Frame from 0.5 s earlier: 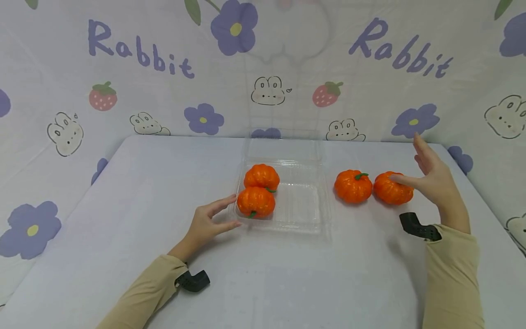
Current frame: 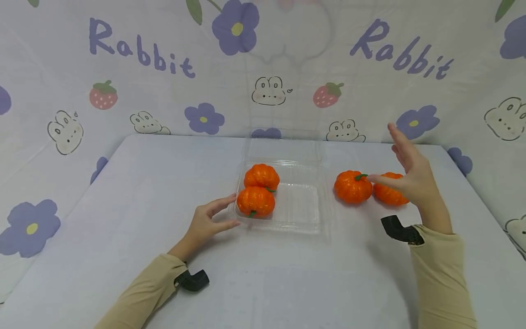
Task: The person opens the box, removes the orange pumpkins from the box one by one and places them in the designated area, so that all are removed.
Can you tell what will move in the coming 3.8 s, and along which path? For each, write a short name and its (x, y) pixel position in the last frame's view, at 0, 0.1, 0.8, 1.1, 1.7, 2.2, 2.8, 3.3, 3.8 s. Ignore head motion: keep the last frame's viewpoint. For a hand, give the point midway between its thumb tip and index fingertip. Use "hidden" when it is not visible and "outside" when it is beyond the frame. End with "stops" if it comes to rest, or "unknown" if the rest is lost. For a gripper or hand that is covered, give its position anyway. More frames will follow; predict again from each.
right hand: (372, 154) (363, 157) (332, 164) (314, 171) (282, 177) (269, 189) (267, 196) (266, 200) (266, 202)

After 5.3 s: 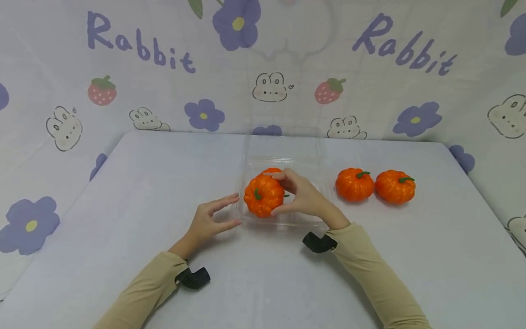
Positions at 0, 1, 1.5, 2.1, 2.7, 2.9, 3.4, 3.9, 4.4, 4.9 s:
orange toy pumpkin: (264, 196) (274, 200) (276, 202) (296, 198) (313, 199) (315, 197) (328, 198) (335, 198) (342, 199) (350, 202)
right hand: (276, 193) (282, 191) (286, 193) (303, 190) (318, 189) (321, 189) (334, 190) (339, 190) (347, 193) (355, 195)

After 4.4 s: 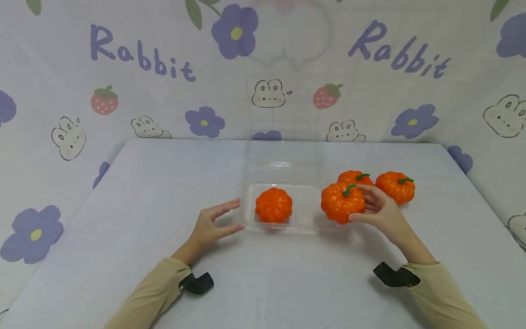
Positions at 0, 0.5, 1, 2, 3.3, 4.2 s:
orange toy pumpkin: (343, 202) (351, 205) (360, 208) (362, 218) stops
right hand: (348, 196) (356, 198) (363, 201) (363, 211) (365, 210) (366, 199)

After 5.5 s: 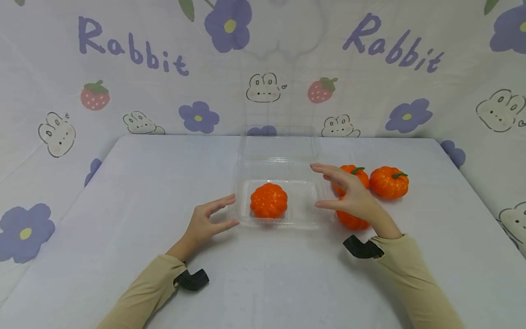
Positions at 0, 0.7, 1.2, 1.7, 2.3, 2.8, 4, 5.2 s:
orange toy pumpkin: (269, 201) (269, 201) (269, 201) (268, 198) (270, 189) (268, 199) (268, 198) (280, 189)
right hand: (313, 185) (286, 184) (279, 198) (278, 197) (277, 187) (279, 190) (277, 194) (287, 186)

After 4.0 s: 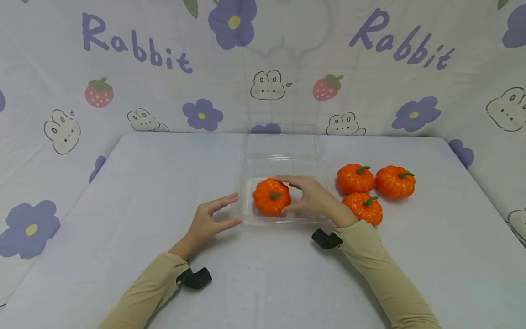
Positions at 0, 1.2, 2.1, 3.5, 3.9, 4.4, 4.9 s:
orange toy pumpkin: (272, 196) (284, 188) (295, 195) (368, 187) (405, 187) (413, 201) (407, 212)
right hand: (281, 193) (291, 185) (303, 190) (368, 181) (402, 182) (407, 196) (404, 202)

